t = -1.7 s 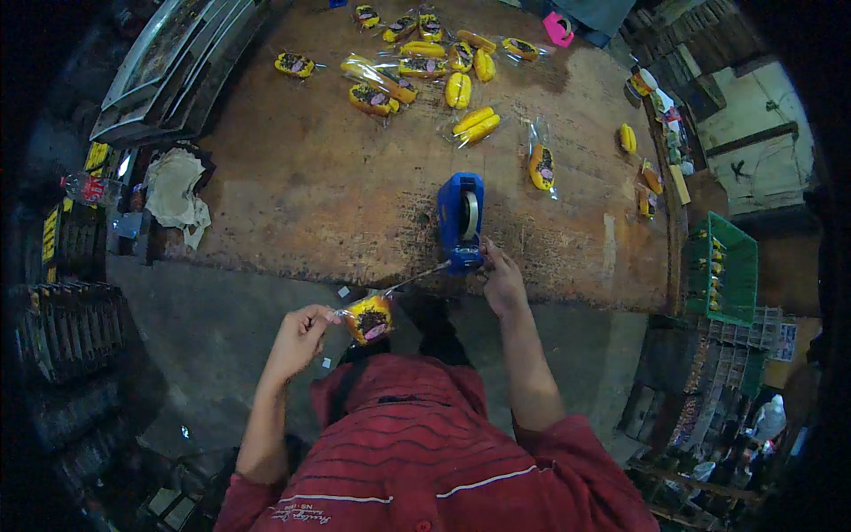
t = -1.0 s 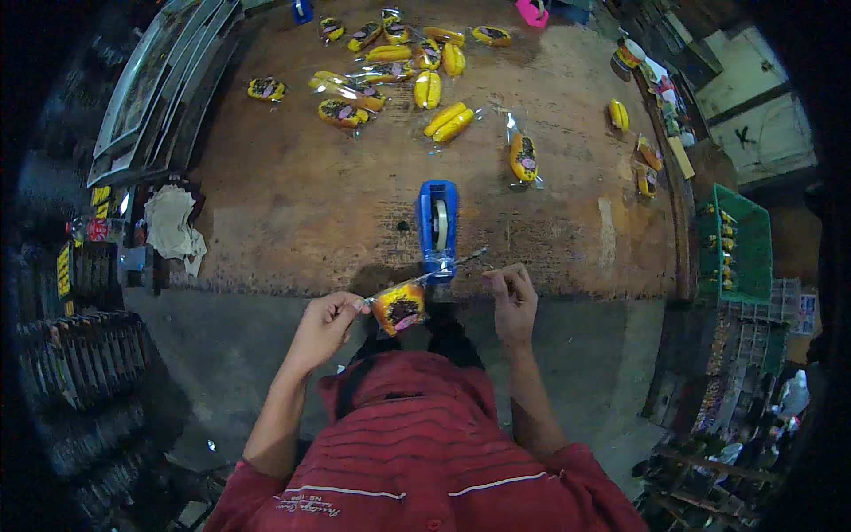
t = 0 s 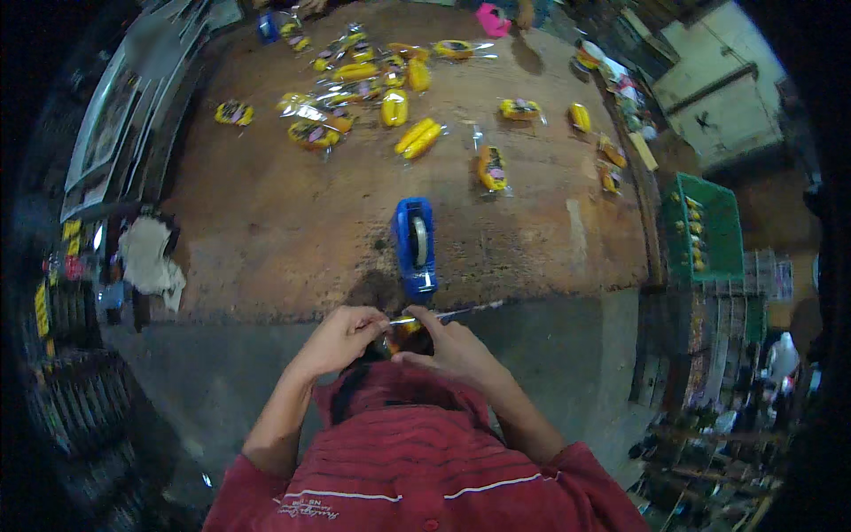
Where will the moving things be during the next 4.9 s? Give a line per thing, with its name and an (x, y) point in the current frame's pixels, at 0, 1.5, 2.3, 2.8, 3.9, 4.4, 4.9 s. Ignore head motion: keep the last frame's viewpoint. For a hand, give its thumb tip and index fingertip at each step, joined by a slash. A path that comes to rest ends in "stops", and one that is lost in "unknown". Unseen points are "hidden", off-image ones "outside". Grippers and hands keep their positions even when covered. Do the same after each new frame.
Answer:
wrapped yellow bun with chocolate sprinkles: (403, 335) (540, 186) (582, 168) stops
wrapped yellow bun with chocolate sprinkles: (492, 169) (492, 169) (534, 220) (508, 247) (522, 199) (528, 198) (523, 214)
thin metal rod: (445, 314) hidden (536, 157) (568, 175) (575, 180) (575, 182) (551, 189)
left hand: (384, 322)/(387, 330) (548, 177)/(530, 172) (539, 222)/(518, 208) (475, 220)/(482, 214) (485, 156)/(492, 159) (494, 158)/(498, 158) (499, 186)/(502, 192)
right hand: (397, 356)/(410, 303) (616, 261)/(610, 269) (536, 195)/(533, 204) (535, 207)/(521, 218) (613, 193)/(612, 184) (613, 189)/(612, 186) (592, 193)/(589, 188)

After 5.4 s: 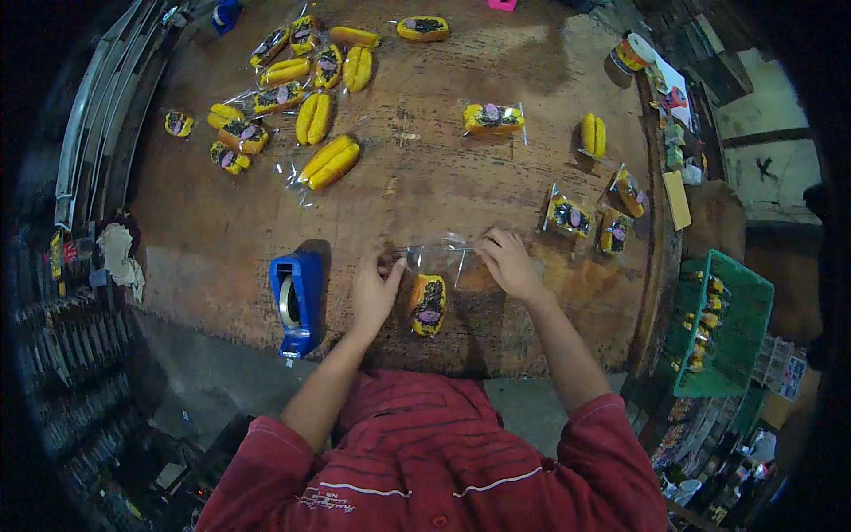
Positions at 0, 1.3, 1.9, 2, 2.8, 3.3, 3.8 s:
wrapped yellow bun with chocolate sprinkles: (427, 305) (439, 274) (408, 381) (393, 392) (484, 212) (263, 219) (119, 331)
thin metal rod: (439, 249) (448, 242) (424, 321) (423, 311) (420, 338) (280, 283) (126, 326)
left hand: (405, 265)/(392, 256) (391, 246)/(399, 231) (348, 318)/(346, 314) (355, 301)/(352, 300) (309, 283)/(298, 317) (198, 293)/(204, 281) (107, 311)/(114, 312)
right hand: (483, 256)/(481, 248) (496, 257)/(501, 255) (493, 342)/(503, 334) (486, 326)/(498, 318) (529, 368)/(549, 351) (378, 294)/(415, 304) (176, 369)/(154, 366)

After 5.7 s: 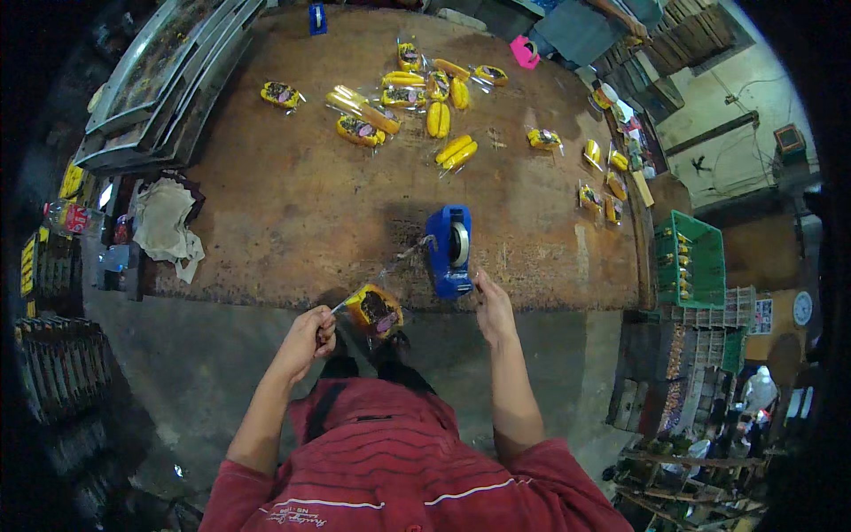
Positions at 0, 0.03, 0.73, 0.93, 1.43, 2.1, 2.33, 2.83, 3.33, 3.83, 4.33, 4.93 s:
wrapped yellow bun with chocolate sprinkles: (374, 311) (375, 313) (407, 333) (417, 342) (419, 341) (359, 336) (357, 339) (387, 342) (415, 336) (370, 339) (387, 317) (438, 250)
thin metal rod: (383, 274) (381, 274) (427, 304) (450, 314) (451, 309) (374, 308) (373, 310) (413, 314) (457, 321) (391, 322) (389, 293) (515, 220)
left hand: (327, 311)/(323, 328) (326, 311)/(322, 328) (368, 313)/(360, 328) (389, 322)/(379, 338) (389, 320)/(379, 337) (319, 317)/(311, 336) (316, 321)/(306, 338) (354, 325)/(346, 345) (391, 330)/(382, 349) (331, 320)/(321, 335) (350, 291)/(348, 284) (477, 220)/(469, 214)
right hand: (479, 274)/(469, 277) (482, 278)/(472, 280) (462, 313)/(447, 313) (438, 328)/(431, 319) (432, 362)/(444, 311) (466, 270)/(457, 277) (476, 286)/(467, 287) (467, 311)/(459, 315) (431, 348)/(435, 299) (351, 355)/(362, 308) (451, 329)/(457, 324) (555, 251)/(553, 235)

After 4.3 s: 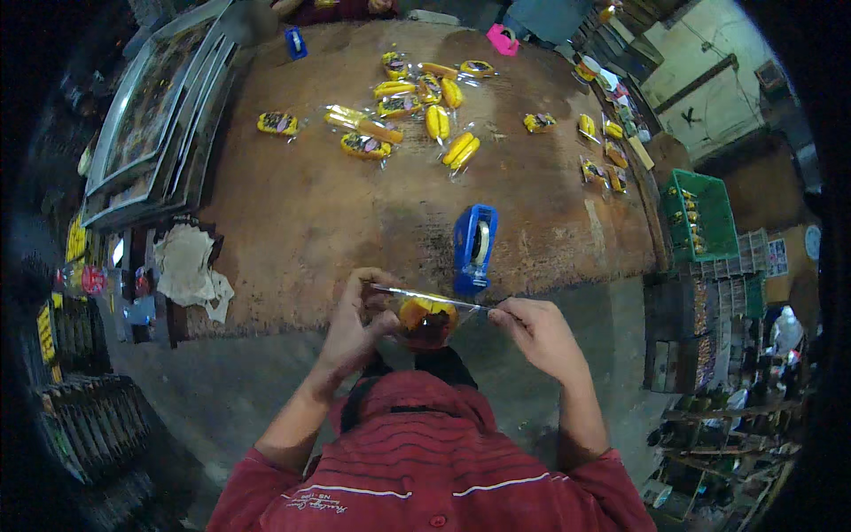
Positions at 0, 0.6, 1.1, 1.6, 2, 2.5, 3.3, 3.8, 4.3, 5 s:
wrapped yellow bun with chocolate sprinkles: (427, 321) (454, 252) (418, 201) (566, 160) stops
wrapped yellow bun with chocolate sprinkles: (461, 150) (461, 150) (461, 150) (461, 150) (452, 151) (413, 235) (405, 294) (408, 292) (379, 282) (376, 275)
thin metal rod: (432, 298) (533, 209) hidden hidden hidden (494, 162) (515, 183) (465, 192) (446, 248) (470, 240)
left hand: (397, 303)/(392, 297) (497, 215)/(488, 210) (466, 161)/(461, 171) (459, 195)/(447, 192) (439, 223)/(427, 213) (427, 254)/(420, 223) (409, 283)/(410, 271) (386, 264)/(402, 261) (343, 246)/(371, 241) (332, 244)/(350, 219)
right hand: (494, 321)/(498, 315) (574, 231)/(569, 217) (575, 240)/(572, 249) (500, 190)/(498, 198) (467, 140)/(476, 140) (429, 214)/(449, 188) (449, 231)/(460, 243) (434, 253)/(428, 259) (509, 267)/(507, 264) (538, 254)/(540, 252)

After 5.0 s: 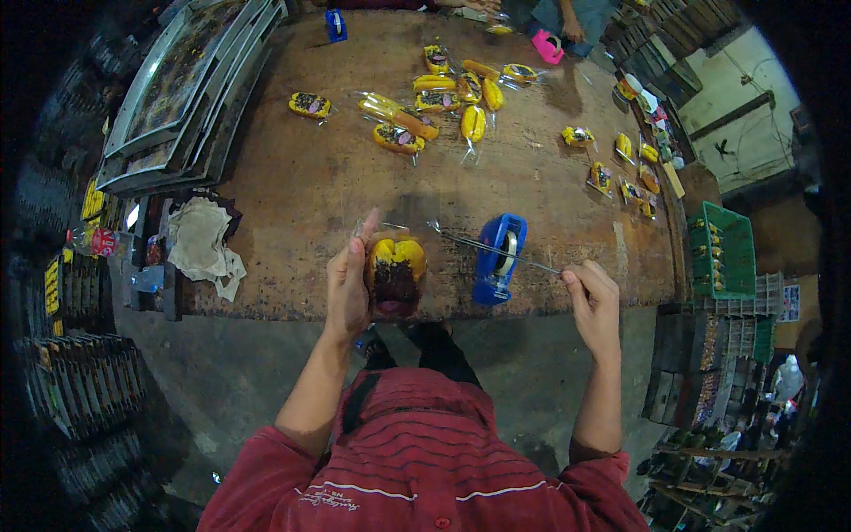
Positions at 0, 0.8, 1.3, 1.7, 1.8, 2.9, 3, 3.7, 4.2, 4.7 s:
wrapped yellow bun with chocolate sprinkles: (396, 277) (399, 262) (404, 259) (403, 260) (403, 260) (422, 318) (423, 316) (456, 215) (494, 193) (490, 284)
thin metal rod: (499, 251) (425, 218) (416, 211) (414, 209) (414, 208) (428, 266) (431, 249) (468, 189) (496, 206) (509, 233)
left hand: (354, 239)/(375, 214) (387, 231)/(395, 226) (389, 214)/(394, 210) (375, 206)/(380, 204) (374, 205)/(378, 203) (365, 257)/(344, 284) (375, 231)/(357, 262) (389, 152)/(365, 190) (432, 175)/(411, 194) (426, 213)/(421, 242)
right hand: (566, 276)/(568, 274) (472, 230)/(469, 224) (461, 221)/(458, 213) (456, 218)/(455, 213) (456, 219)/(455, 214) (493, 279)/(496, 271) (488, 256)/(493, 254) (547, 222)/(545, 219) (561, 236)/(562, 253) (575, 259)/(585, 243)

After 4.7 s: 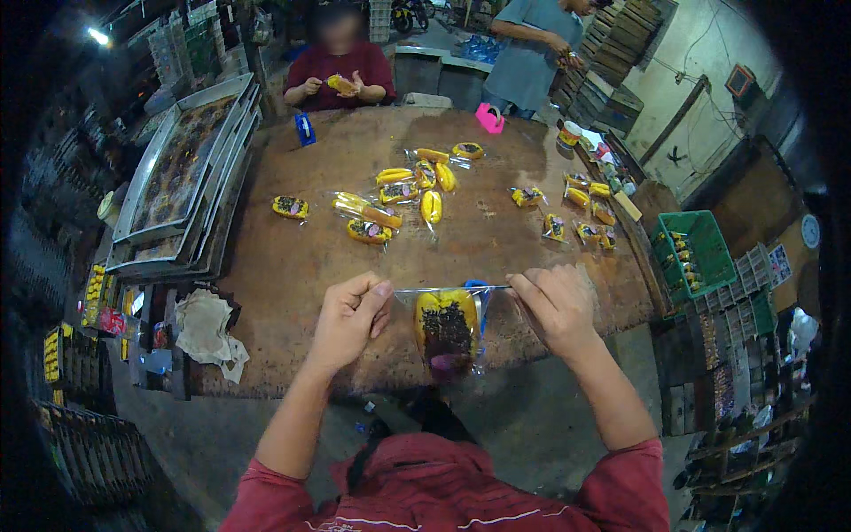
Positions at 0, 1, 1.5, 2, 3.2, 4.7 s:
wrapped yellow bun with chocolate sprinkles: (447, 331) (453, 370) (456, 398) (403, 384) (437, 398) (412, 416)
thin metal rod: (451, 289) (448, 340) (456, 379) (407, 346) (454, 371) (427, 383)
left hand: (387, 284)/(387, 307) (451, 359)/(438, 327) (421, 383)/(411, 397) (362, 388)/(362, 402) (399, 386)/(397, 401) (368, 409)/(365, 423)
right hand: (510, 297)/(514, 282) (500, 344)/(519, 362) (499, 374)/(509, 377) (469, 344)/(461, 349) (490, 378)/(488, 375) (469, 338)/(460, 343)

